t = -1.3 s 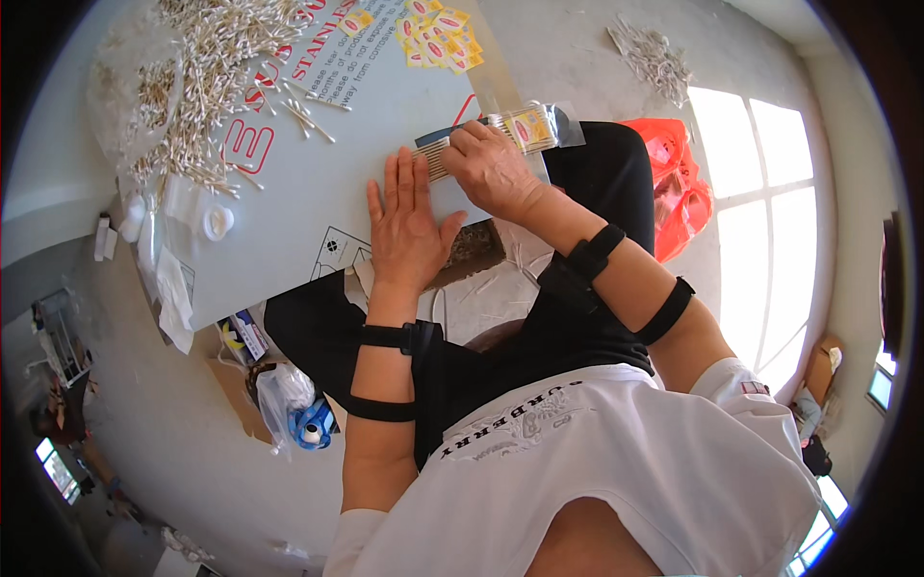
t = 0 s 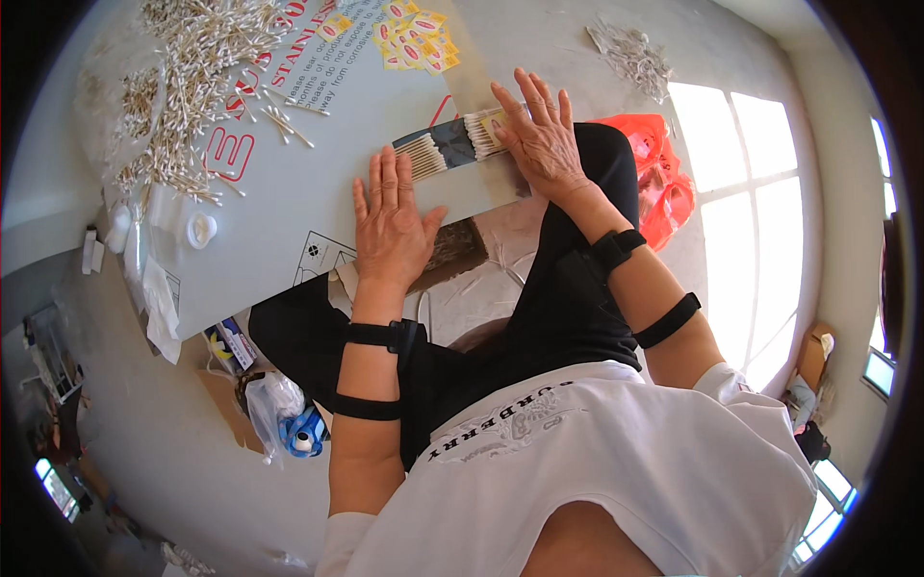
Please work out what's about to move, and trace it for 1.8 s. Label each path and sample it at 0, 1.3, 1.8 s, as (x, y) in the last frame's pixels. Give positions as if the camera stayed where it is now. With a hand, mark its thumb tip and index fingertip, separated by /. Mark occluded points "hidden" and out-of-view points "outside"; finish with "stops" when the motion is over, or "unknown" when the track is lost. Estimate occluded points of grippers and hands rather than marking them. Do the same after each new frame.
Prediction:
bunch of cotton swabs: (419, 157) (463, 140) (458, 139)
left hand: (439, 207)/(402, 156) (484, 186)/(454, 134) (460, 152)/(428, 114)
right hand: (497, 127)/(493, 87) (495, 137)/(486, 103) (537, 95)/(520, 99)

